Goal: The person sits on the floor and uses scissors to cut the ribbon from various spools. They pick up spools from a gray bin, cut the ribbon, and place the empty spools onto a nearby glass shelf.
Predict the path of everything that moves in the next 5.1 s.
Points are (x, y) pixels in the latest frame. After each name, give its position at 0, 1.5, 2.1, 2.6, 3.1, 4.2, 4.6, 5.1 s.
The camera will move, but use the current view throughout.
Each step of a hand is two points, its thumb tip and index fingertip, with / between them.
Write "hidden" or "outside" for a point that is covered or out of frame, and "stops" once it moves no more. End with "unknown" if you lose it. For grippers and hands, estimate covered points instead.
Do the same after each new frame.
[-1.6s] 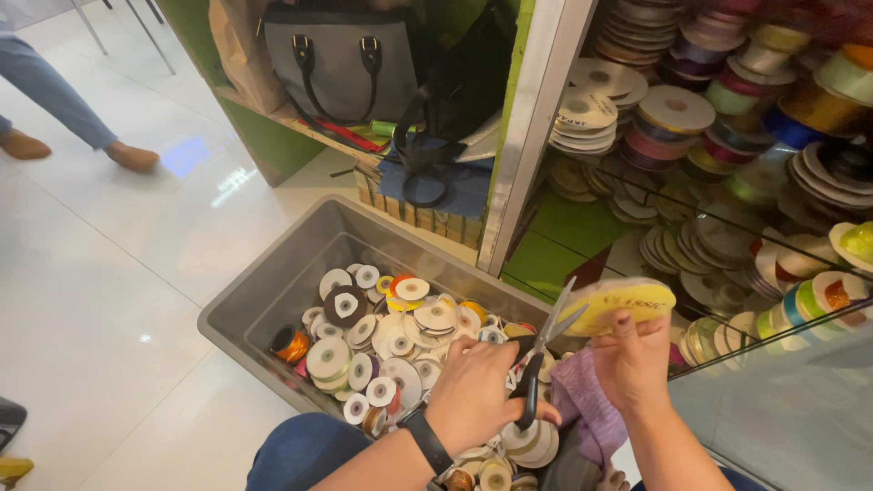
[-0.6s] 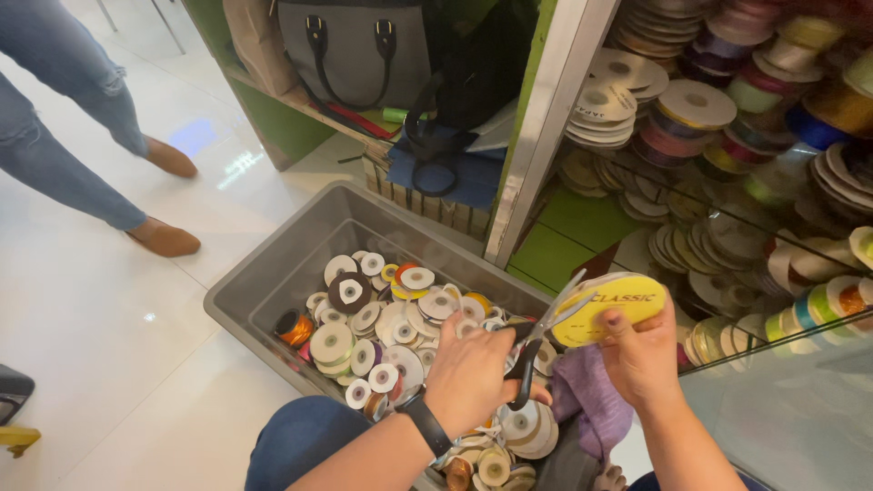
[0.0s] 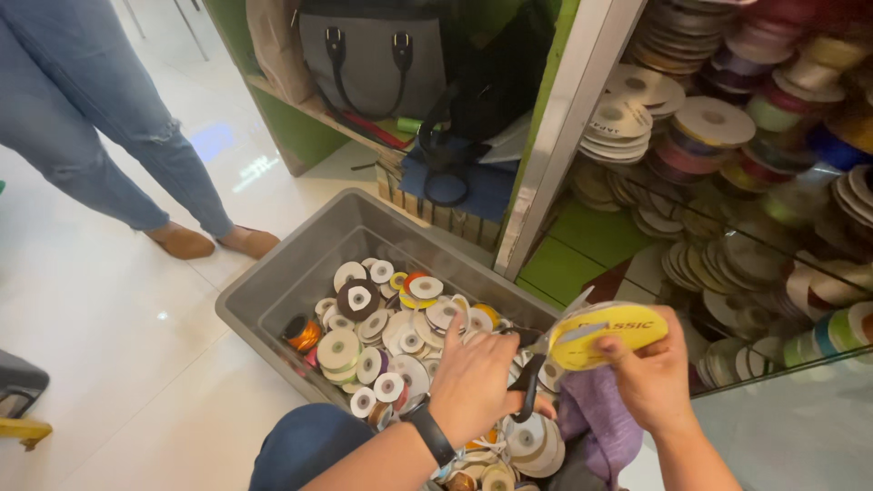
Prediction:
black-handled scissors: (537, 349) (524, 353) (529, 359) (528, 344) (530, 343) (523, 347) (507, 319) (518, 324)
yellow Classic ribbon spool: (607, 336) (585, 364) (576, 371) (599, 338) (603, 338) (589, 358) (592, 350) (586, 330)
left hand: (560, 417)/(512, 351) (485, 378)/(490, 350) (489, 382)/(494, 364) (526, 376)/(516, 337) (542, 395)/(502, 365) (510, 385)/(486, 364) (532, 375)/(495, 343) (554, 363)/(538, 347)
right hand: (607, 340)/(632, 318) (575, 370)/(593, 350) (569, 382)/(582, 360) (576, 349)/(600, 328) (583, 355)/(598, 334) (575, 371)/(580, 356) (584, 366)/(593, 347) (572, 358)/(580, 320)

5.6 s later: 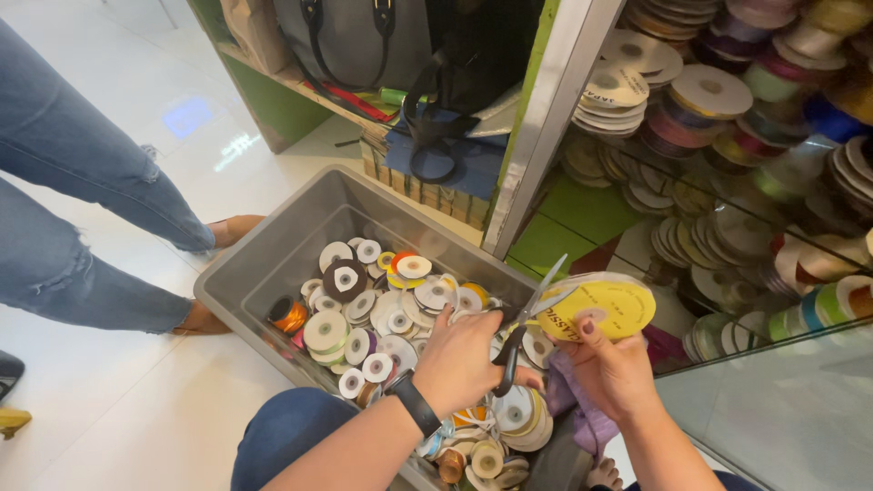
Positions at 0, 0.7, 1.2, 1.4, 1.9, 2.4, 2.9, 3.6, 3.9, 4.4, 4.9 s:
black-handled scissors: (521, 321) (521, 318) (515, 318) (512, 320) (514, 326) (510, 332) (510, 337) (519, 335) (518, 340) stops
yellow Classic ribbon spool: (596, 307) (593, 310) (588, 317) (582, 326) (583, 331) (576, 339) (580, 338) (591, 331) (585, 344) (578, 348) (574, 353)
left hand: (545, 387)/(497, 336) (536, 376)/(490, 349) (526, 370)/(479, 344) (525, 380)/(481, 332) (513, 368)/(469, 345) (461, 345)/(467, 349) (469, 351)/(471, 349) (508, 363)/(487, 352) (496, 374)/(495, 330) (479, 369)/(493, 328) (481, 365)/(491, 338)
right hand: (583, 320)/(577, 293) (583, 325)/(577, 303) (577, 335)/(573, 319) (571, 338)/(568, 324) (572, 344)/(569, 323) (570, 354)/(568, 343) (578, 352)/(579, 336) (580, 342)/(586, 328) (571, 358)/(570, 338) (569, 362)/(564, 344) (567, 364)/(558, 343)

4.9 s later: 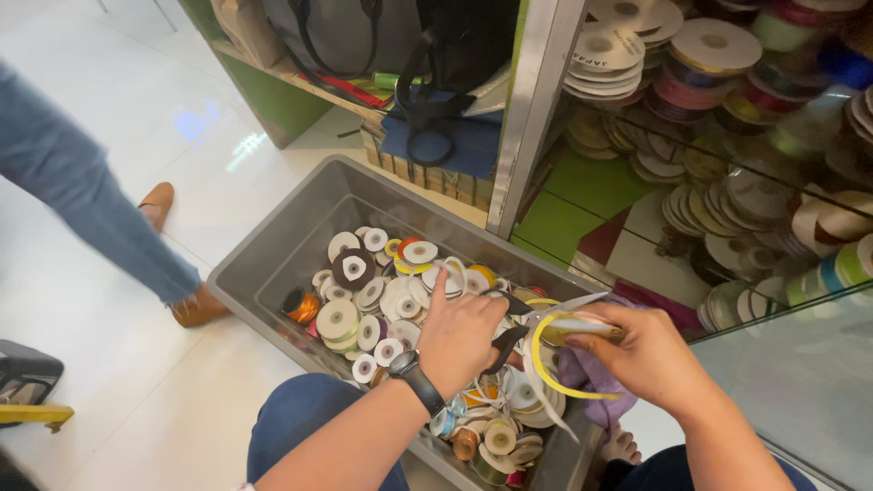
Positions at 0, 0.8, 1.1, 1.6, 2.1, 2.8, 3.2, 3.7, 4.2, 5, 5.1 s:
black-handled scissors: (525, 321) (515, 308) (523, 307) (478, 266) (486, 273) (455, 256) (448, 253) (425, 241) (337, 205) (464, 331) (469, 362)
yellow Classic ribbon spool: (578, 329) (592, 302) (601, 302) (608, 287) (563, 309) (703, 200) outside (639, 6) stops
left hand: (488, 346)/(496, 318) (498, 346)/(494, 319) (515, 347)/(482, 334) (511, 310)/(496, 274) (525, 315)/(515, 287) (506, 291)/(494, 257) (498, 285)/(485, 250) (479, 270)/(462, 232) (378, 226)/(339, 199) (442, 368)/(436, 338) (451, 395)/(445, 372)
right hand: (573, 340)/(563, 320) (578, 313)/(586, 297) (586, 313)/(594, 292) (593, 300)/(601, 278) (561, 320)/(561, 304) (710, 229)/(732, 198) (713, 9)/outside (713, 46)/outside (601, 313)/(569, 289) (590, 423)/(530, 385) (572, 399)/(522, 363)

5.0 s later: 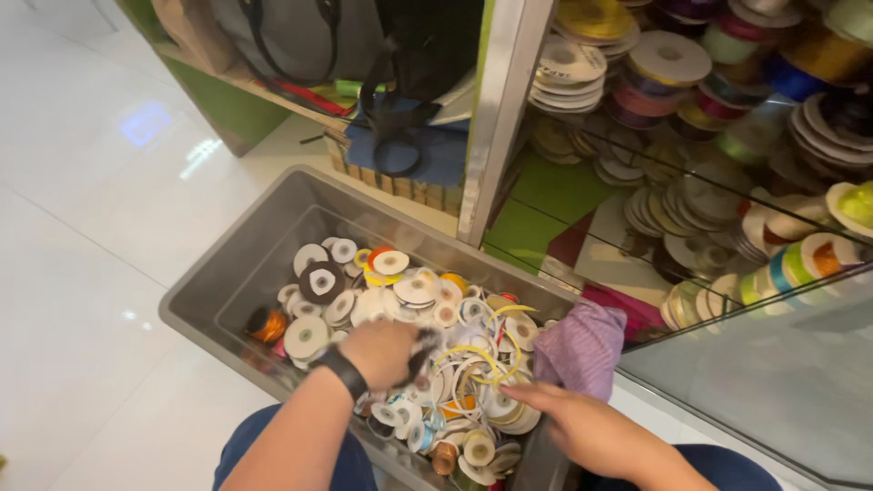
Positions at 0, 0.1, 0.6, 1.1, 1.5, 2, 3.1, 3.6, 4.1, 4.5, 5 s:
black-handled scissors: (434, 341) (440, 371) (380, 258) (382, 248) (458, 280) (490, 296) (501, 293) (453, 261) (488, 284) (480, 280) (505, 301)
wide orange ribbon spool: (452, 286) (452, 286) (452, 286) (457, 286) (587, 289) (533, 300) (603, 298) (559, 322) (532, 332) (524, 329) (538, 322)
left hand: (413, 380)/(406, 349) (424, 406)/(416, 383) (379, 308)/(360, 291) (389, 295)/(367, 277) (512, 339)/(485, 272) (534, 327)/(514, 282) (540, 346)/(531, 323) (505, 309)/(492, 295) (527, 334)/(514, 314) (526, 334)/(511, 302) (531, 350)/(507, 302)
right hand: (561, 426)/(502, 392) (543, 403)/(492, 370) (466, 296)/(463, 274) (466, 297)/(465, 275) (581, 310)/(589, 269) (551, 325)/(572, 274) (601, 325)/(577, 286) (558, 344)/(565, 301) (528, 336)/(522, 311) (523, 339)/(521, 312) (534, 346)/(525, 309)

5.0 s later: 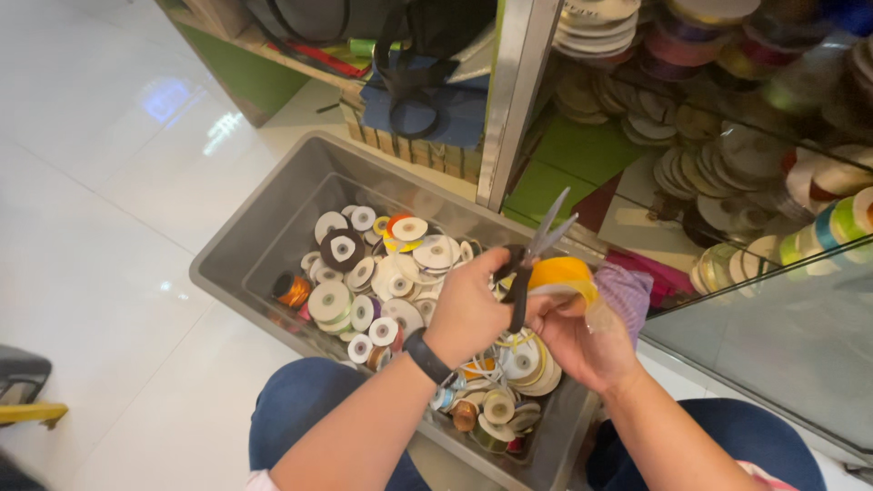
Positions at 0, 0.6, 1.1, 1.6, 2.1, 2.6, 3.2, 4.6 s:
black-handled scissors: (527, 259) (498, 241) (467, 228) (475, 233) (495, 247) (495, 253) (457, 226) (454, 206)
wide orange ribbon spool: (561, 281) (519, 257) (519, 259) (541, 273) (550, 276) (558, 274) outside hidden
left hand: (553, 308)/(528, 261) (494, 282)/(483, 245) (509, 283)/(497, 235) (524, 293)/(513, 248) (536, 290)/(559, 267) (535, 287)/(547, 259) (496, 258)/(502, 245) (496, 257)/(489, 222)
right hand: (556, 306)/(547, 269) (571, 277)/(574, 251) (570, 277)/(569, 250) (574, 280)/(572, 261) (577, 300)/(566, 280) (568, 301)/(566, 274) (775, 33)/(809, 12) (846, 49)/outside

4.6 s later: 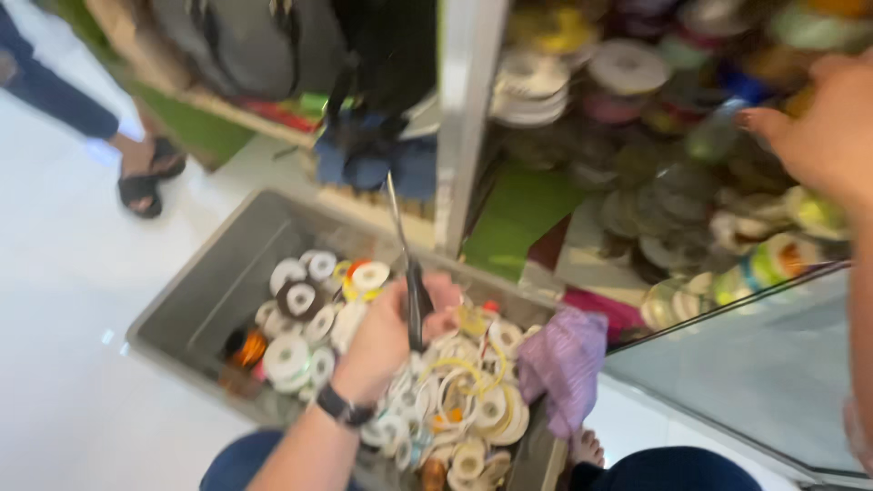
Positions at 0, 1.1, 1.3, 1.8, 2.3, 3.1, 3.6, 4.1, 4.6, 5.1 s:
black-handled scissors: (411, 269) (390, 279) (382, 278) (388, 275) (384, 263) (405, 272) (407, 274) (409, 278) stops
small dark ribbon spool: hidden hidden hidden (480, 270) (586, 221) (855, 181) (775, 135) (799, 137) hidden hidden
lime green ribbon spool: (814, 211) (814, 211) (814, 211) (814, 211) (814, 211) (814, 211) (814, 211) (814, 211) (840, 158) (811, 177)
left hand: (453, 320)/(446, 283) (404, 320)/(376, 297) (404, 320)/(374, 300) (411, 324)/(382, 306) (408, 313)/(382, 299) (417, 317)/(390, 312) (423, 320)/(393, 312) (427, 322)/(395, 313) stops
right hand: (746, 123)/(809, 82) (419, 303)/(425, 291) (431, 301)/(430, 289) (470, 279)/(477, 249) (610, 252)/(581, 199) outside/(829, 164) (750, 179)/(755, 117) (764, 214)/(783, 132) (840, 174)/(811, 142) (804, 208)/(787, 173)

